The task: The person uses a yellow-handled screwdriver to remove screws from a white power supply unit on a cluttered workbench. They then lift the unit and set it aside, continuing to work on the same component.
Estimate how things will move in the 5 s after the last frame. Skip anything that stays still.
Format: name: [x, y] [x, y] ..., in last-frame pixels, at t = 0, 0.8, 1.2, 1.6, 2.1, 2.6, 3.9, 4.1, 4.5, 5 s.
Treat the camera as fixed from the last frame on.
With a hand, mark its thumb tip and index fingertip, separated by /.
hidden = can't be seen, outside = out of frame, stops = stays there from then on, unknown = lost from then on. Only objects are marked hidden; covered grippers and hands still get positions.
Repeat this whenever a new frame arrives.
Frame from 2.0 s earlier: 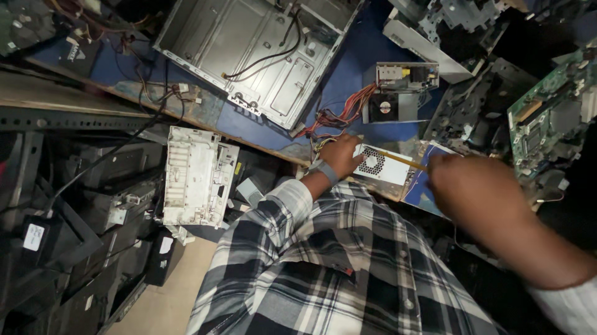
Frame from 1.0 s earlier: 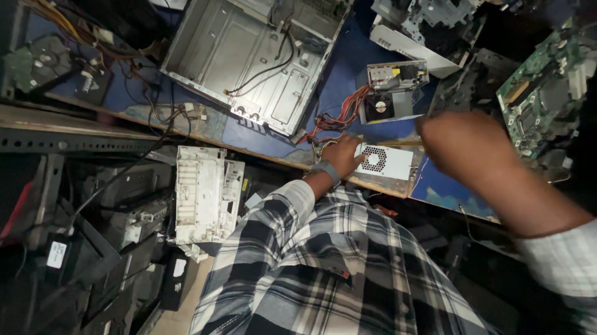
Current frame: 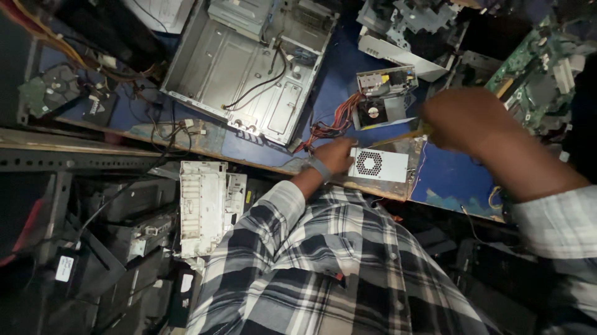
yellow-handled screwdriver: [414, 134] [417, 137] [433, 140] [436, 145] hidden hidden hidden hidden hidden [432, 135]
left hand: [356, 158]/[358, 139] [390, 144]/[396, 139] [404, 153]/[407, 146] [419, 154]/[424, 147] [411, 156]/[416, 149] [402, 155]/[407, 146] [424, 152]/[426, 143] [441, 152]/[429, 137] [433, 152]/[430, 137] [467, 157]/[452, 112]
right hand: [442, 136]/[437, 128] [469, 145]/[458, 122] [442, 142]/[470, 142] [439, 141]/[465, 143] [446, 145]/[472, 147] [456, 159]/[450, 146] [446, 161]/[446, 148] [415, 131]/[451, 142] [444, 156]/[451, 147] [404, 142]/[421, 145]

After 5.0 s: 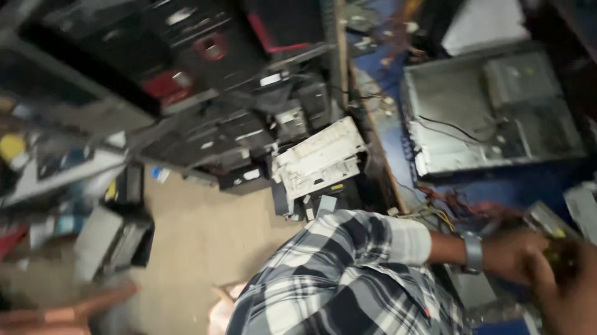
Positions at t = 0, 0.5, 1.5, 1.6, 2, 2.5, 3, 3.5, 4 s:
right hand: [528, 235]/[536, 260] [384, 255]/[399, 268] [568, 270]/[589, 252] [571, 276]/[585, 253] [552, 236]/[578, 275] [556, 234]/[568, 261] [542, 246]/[559, 242] [553, 236]/[580, 265] [557, 265]/[547, 280]

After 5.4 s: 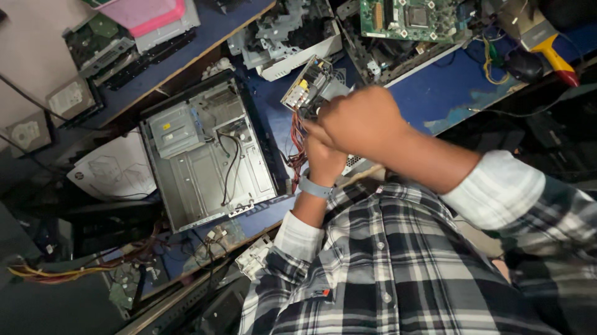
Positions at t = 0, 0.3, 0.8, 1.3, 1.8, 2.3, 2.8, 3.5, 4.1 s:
yellow-handled screwdriver: hidden [314, 139] [303, 143] [322, 133] hidden hidden hidden [340, 128] [311, 147]
left hand: [352, 132]/[341, 117] [343, 134]/[336, 114] [330, 137]/[323, 124] [342, 137]/[340, 125] [361, 123]/[338, 103] [358, 122]/[348, 109] [351, 129]/[345, 114] [355, 130]/[348, 119] [312, 155]/[296, 137]
right hand: [310, 138]/[337, 129] [302, 157]/[299, 138] [306, 153]/[300, 135] [338, 146]/[322, 130] [323, 129]/[349, 118] [339, 125]/[354, 117] [344, 141]/[335, 119] [340, 140]/[345, 110] [412, 174]/[418, 173]

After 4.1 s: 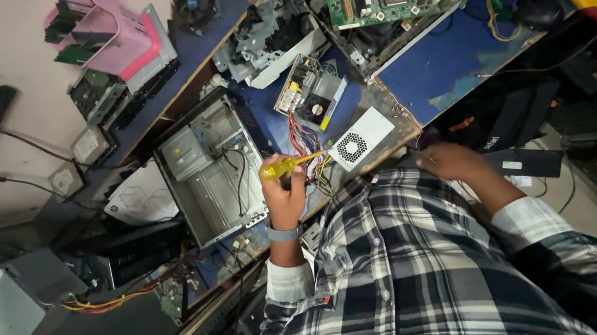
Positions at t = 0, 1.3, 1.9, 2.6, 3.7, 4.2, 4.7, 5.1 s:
yellow-handled screwdriver: [294, 163] [322, 139] [315, 142] [335, 141] [316, 140] [313, 146] [310, 153] [307, 158]
left hand: [297, 170]/[276, 157] [275, 156]/[293, 154] [265, 152]/[270, 151] [300, 160]/[312, 150] [331, 128]/[326, 134] [335, 130]/[325, 117] [343, 147]/[336, 134] [337, 184]/[308, 159]
right hand: [415, 163]/[424, 160] [496, 153]/[488, 153] [479, 145]/[486, 151] [482, 142]/[486, 147] [374, 123]/[355, 104] [304, 143]/[299, 139] [308, 155]/[306, 149] [322, 147]/[324, 144]

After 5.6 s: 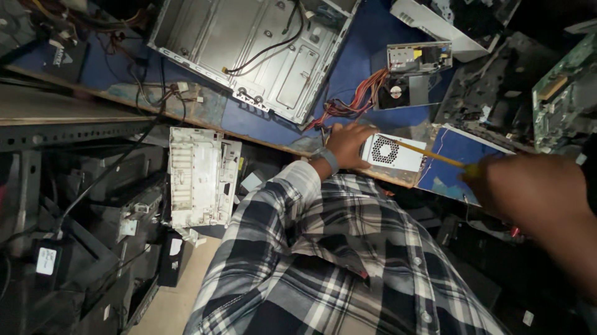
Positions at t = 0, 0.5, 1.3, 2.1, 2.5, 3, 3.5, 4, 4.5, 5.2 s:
yellow-handled screwdriver: [450, 161] [448, 156] [439, 148] [445, 146] [458, 144] [459, 149] [474, 148] [477, 156] [487, 155] [482, 159]
left hand: [369, 168]/[380, 129] [368, 166]/[378, 127] [379, 155]/[389, 124] [426, 144]/[448, 140] [442, 147]/[458, 144] [447, 155]/[465, 142] [465, 160]/[476, 146] [467, 166]/[480, 155] [473, 164]/[484, 151] [486, 176]/[490, 161]
right hand: [466, 186]/[490, 188] [461, 177]/[494, 184] [457, 163]/[460, 148] [490, 156]/[498, 156] [487, 159]/[513, 152] [484, 157]/[500, 155] [489, 159]/[516, 146] [494, 166]/[516, 149] [514, 179]/[526, 154] [507, 177]/[516, 167]

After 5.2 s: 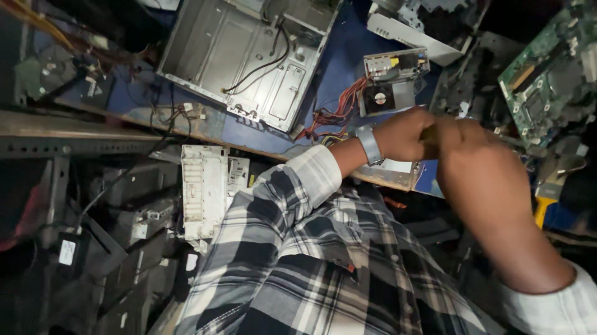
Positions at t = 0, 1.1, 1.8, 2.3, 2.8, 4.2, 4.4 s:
yellow-handled screwdriver: [427, 137] hidden hidden hidden hidden [359, 130] [335, 130]
white power supply unit: [390, 165] hidden hidden hidden hidden [374, 153] [373, 154]
left hand: [441, 156]/[444, 142] [450, 152]/[447, 141] [451, 168]/[450, 147] [453, 156]/[440, 145] [442, 154]/[445, 136] [350, 128]/[345, 109] [321, 127]/[315, 111]
right hand: [440, 146]/[446, 136] [441, 138]/[473, 141] [444, 134]/[467, 145] [454, 138]/[468, 147] [458, 148]/[471, 148] [385, 175]/[403, 147] [379, 174]/[395, 138]

